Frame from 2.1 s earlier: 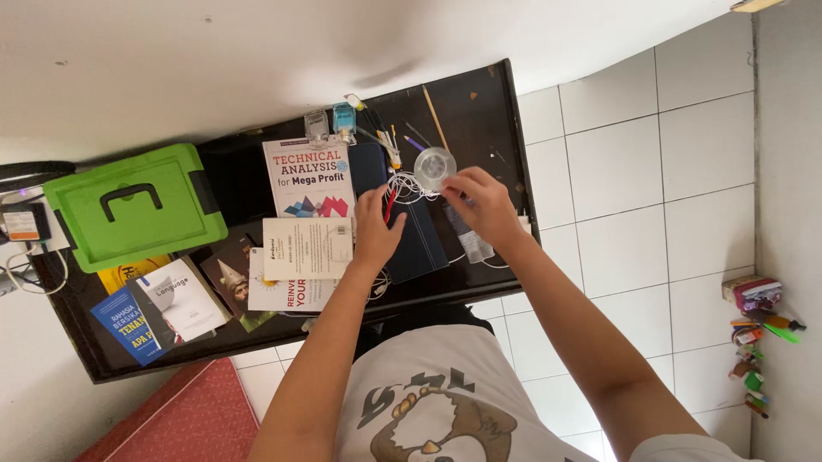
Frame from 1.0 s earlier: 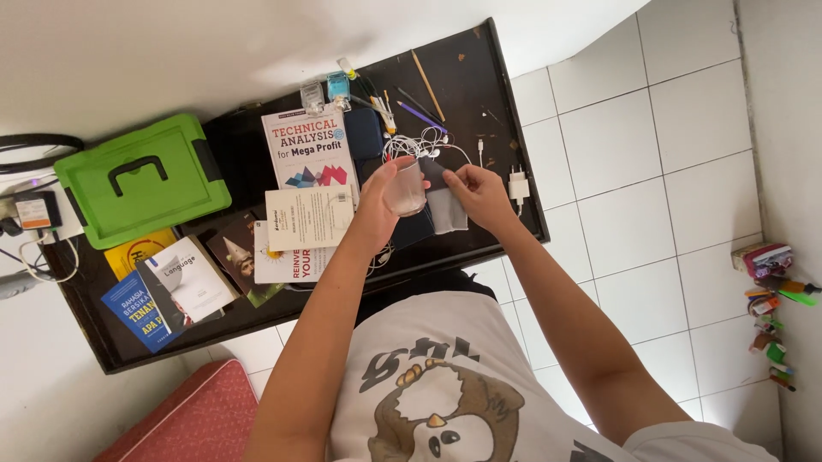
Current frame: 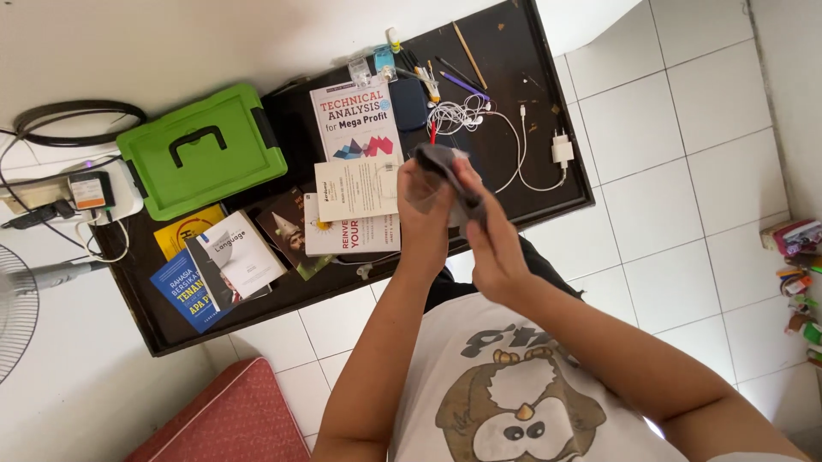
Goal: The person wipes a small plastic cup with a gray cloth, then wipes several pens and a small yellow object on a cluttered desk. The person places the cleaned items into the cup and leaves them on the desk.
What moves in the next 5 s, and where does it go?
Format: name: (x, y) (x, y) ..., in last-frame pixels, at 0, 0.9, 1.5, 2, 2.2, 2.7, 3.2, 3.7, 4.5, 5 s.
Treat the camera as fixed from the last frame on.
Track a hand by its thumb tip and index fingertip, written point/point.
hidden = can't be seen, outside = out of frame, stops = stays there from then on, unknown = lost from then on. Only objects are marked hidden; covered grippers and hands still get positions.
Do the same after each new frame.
small clear plastic cup: (428, 189) (466, 142) (448, 136) (487, 117) (470, 114) (515, 118) (498, 118) (482, 124) (473, 172) (465, 184)
gray two-tone cloth: (451, 180) (499, 104) (481, 108) (500, 106) (505, 122) (521, 121) (525, 94) (508, 99) (483, 164) (485, 171)
left hand: (453, 185)/(433, 162) (470, 121)/(471, 123) (458, 111)/(446, 109) (515, 103)/(478, 93) (477, 95)/(456, 83) (554, 140)/(498, 89) (523, 114)/(498, 92) (494, 116)/(481, 102) (513, 178)/(466, 144) (503, 199)/(456, 153)
right hand: (473, 223)/(460, 173) (548, 185)/(508, 76) (524, 191)/(481, 82) (549, 124)/(503, 99) (535, 135)/(504, 86) (559, 85)/(503, 100) (546, 116)/(515, 79) (509, 120)/(508, 80) (495, 131)/(484, 176) (500, 194)/(487, 178)

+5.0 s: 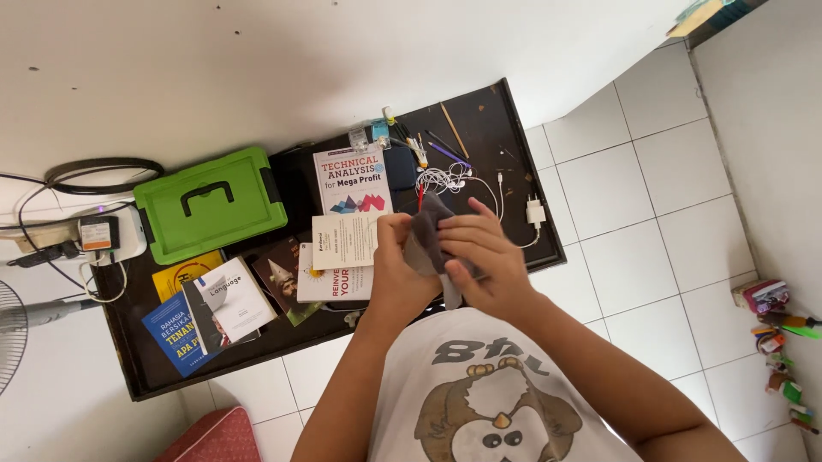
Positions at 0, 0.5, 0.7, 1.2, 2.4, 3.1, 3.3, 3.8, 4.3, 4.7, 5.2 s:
small clear plastic cup: (421, 252) (459, 272) (457, 262) (455, 264) (430, 255) (403, 253) (399, 238) (397, 251) (412, 249) (355, 233) (407, 251)
gray two-tone cloth: (438, 241) (528, 216) (488, 239) (551, 187) (522, 192) (432, 251) (455, 227) (463, 210) (421, 216) (441, 270) (425, 223)
left hand: (456, 266)/(414, 224) (478, 309)/(469, 260) (460, 270)/(470, 247) (465, 293)/(464, 239) (447, 288)/(417, 240) (439, 270)/(409, 223) (426, 260)/(389, 211) (390, 257)/(388, 213) (398, 261)/(404, 216) (417, 242)/(338, 204) (451, 250)/(414, 217)
right hand: (445, 263)/(437, 248) (553, 157)/(535, 213) (548, 217)/(488, 246) (589, 150)/(545, 160) (598, 182)/(548, 156) (454, 234)/(442, 268) (469, 211)/(454, 223) (494, 211)/(490, 205) (435, 270)/(425, 194) (476, 221)/(458, 257) (439, 252)/(428, 220)

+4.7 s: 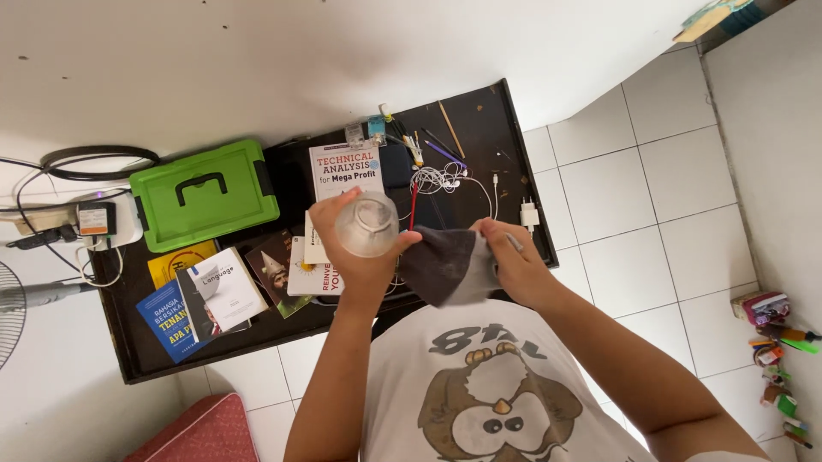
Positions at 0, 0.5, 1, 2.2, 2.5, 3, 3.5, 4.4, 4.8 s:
small clear plastic cup: (367, 225) (417, 245) (408, 240) (495, 164) (486, 162) (485, 168) (460, 182) (423, 219) (414, 231)
gray two-tone cloth: (450, 266) (436, 218) (495, 197) (586, 150) (573, 143) (524, 145) (462, 160) (447, 202) (447, 189)
left hand: (428, 237)/(352, 196) (462, 246)/(426, 212) (451, 241)/(410, 210) (517, 170)/(479, 161) (508, 173)/(476, 145) (516, 175)/(490, 145) (500, 198)/(452, 160) (444, 209)/(422, 188) (456, 245)/(397, 212)
right hand: (487, 218)/(467, 254) (449, 247)/(439, 215) (527, 225)/(513, 205) (599, 153)/(594, 142) (586, 145)/(584, 132) (538, 181)/(516, 141) (493, 165)/(462, 164) (443, 245)/(466, 203) (480, 183)/(454, 174)

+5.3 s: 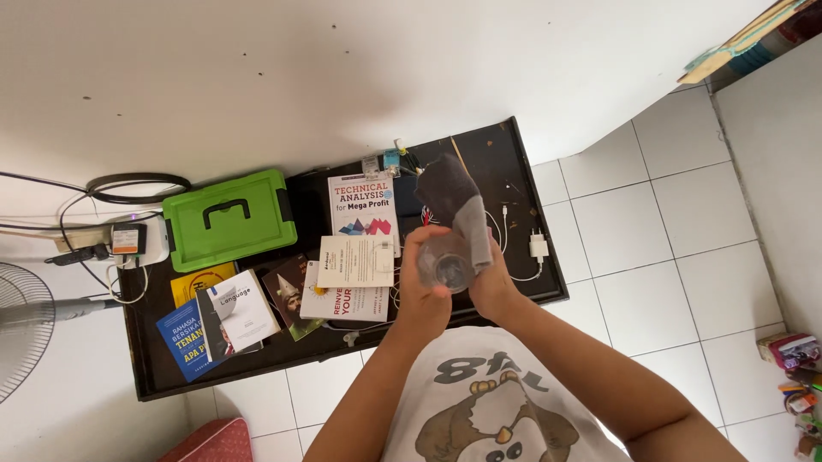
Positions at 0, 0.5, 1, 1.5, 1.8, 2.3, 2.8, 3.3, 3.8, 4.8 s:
small clear plastic cup: (446, 262) (428, 243) (395, 231) (407, 242) (412, 241) (426, 257) (414, 247) (434, 258) (416, 252) (413, 250)
gray two-tone cloth: (457, 205) (443, 212) (424, 242) (432, 247) (431, 245) (448, 251) (429, 250) (451, 262) (444, 257) (438, 250)
left hand: (434, 294)/(440, 233) (424, 266)/(422, 213) (381, 254)/(388, 201) (401, 262)/(400, 214) (405, 263)/(404, 214) (434, 290)/(426, 228) (367, 265)/(412, 204) (459, 264)/(440, 224) (411, 255)/(421, 232) (409, 249)/(416, 231)
right hand: (484, 234)/(454, 223) (455, 259)/(461, 190) (425, 297)/(429, 232) (438, 298)/(432, 239) (430, 295)/(432, 240) (464, 249)/(448, 197) (442, 270)/(444, 227) (459, 215)/(447, 263) (425, 297)/(435, 243) (438, 274)/(420, 239)

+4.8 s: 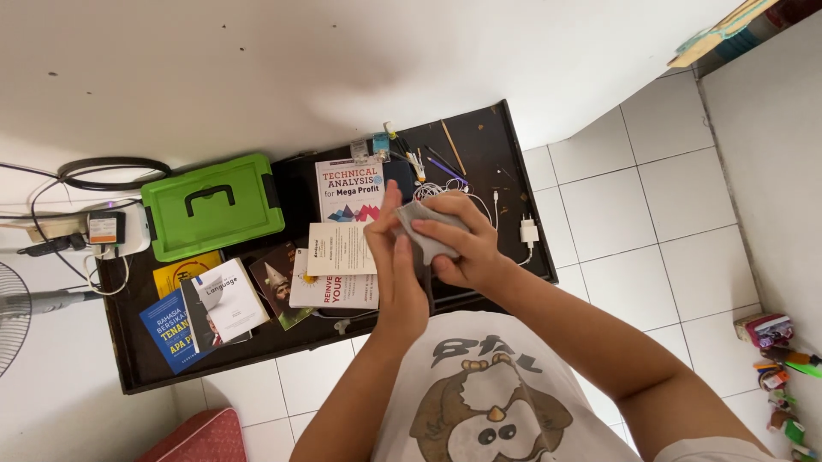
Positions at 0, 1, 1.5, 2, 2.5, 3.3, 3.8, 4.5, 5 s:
small clear plastic cup: (405, 237) (396, 256) (393, 265) (385, 250) (378, 237) (427, 279) (426, 285) (398, 263) (378, 247)
gray two-tone cloth: (430, 236) (463, 225) (411, 277) (430, 266) (458, 217) (425, 224) (512, 222) (427, 247) (466, 218)
left hand: (401, 236)/(407, 217) (433, 265)/(401, 226) (424, 257)/(420, 238) (421, 253)/(438, 228) (409, 243)/(378, 209) (454, 299)/(446, 254) (453, 293)/(443, 257) (413, 255)/(423, 228) (394, 237)/(384, 214)
right hand: (431, 261)/(412, 225) (485, 181)/(478, 188) (417, 270)/(414, 270) (423, 303)/(429, 288) (471, 223)/(465, 208) (445, 225)/(441, 235) (526, 175)/(503, 193) (428, 302)/(410, 263) (484, 217)/(486, 179)

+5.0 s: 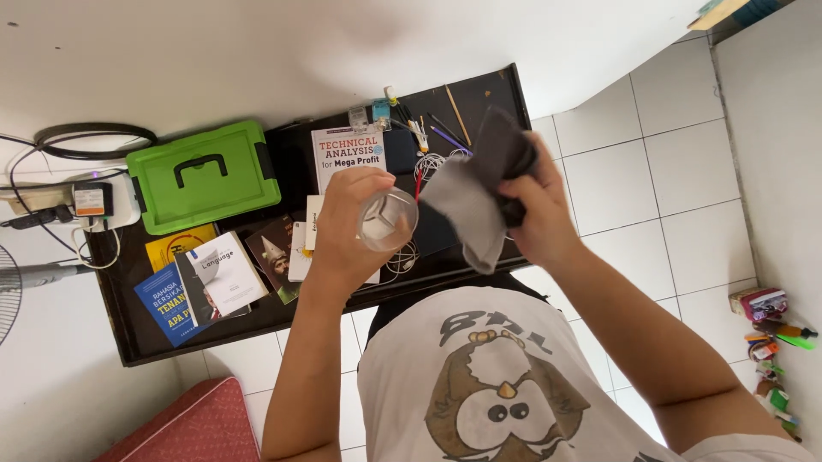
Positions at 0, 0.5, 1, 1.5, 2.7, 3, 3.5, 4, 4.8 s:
small clear plastic cup: (387, 219) (419, 232) (398, 231) (409, 226) (443, 221) (402, 209) (377, 207) (409, 204) (414, 214)
gray two-tone cloth: (479, 190) (445, 217) (432, 218) (487, 176) (458, 230) (444, 202) (398, 209) (418, 173) (422, 198)
left hand: (404, 209)/(394, 184) (449, 239)/(420, 193) (434, 216)/(426, 191) (451, 246)/(413, 194) (480, 237)/(456, 190) (448, 210)/(398, 175) (356, 204)/(380, 171) (423, 210)/(406, 171) (434, 224)/(415, 194)
right hand: (499, 190)/(502, 148) (467, 241)/(462, 244) (436, 263)/(412, 242) (501, 212)/(508, 215) (463, 182)/(450, 205) (454, 173)/(462, 221) (411, 253)/(398, 190) (455, 174)/(405, 149) (440, 169)/(405, 183)

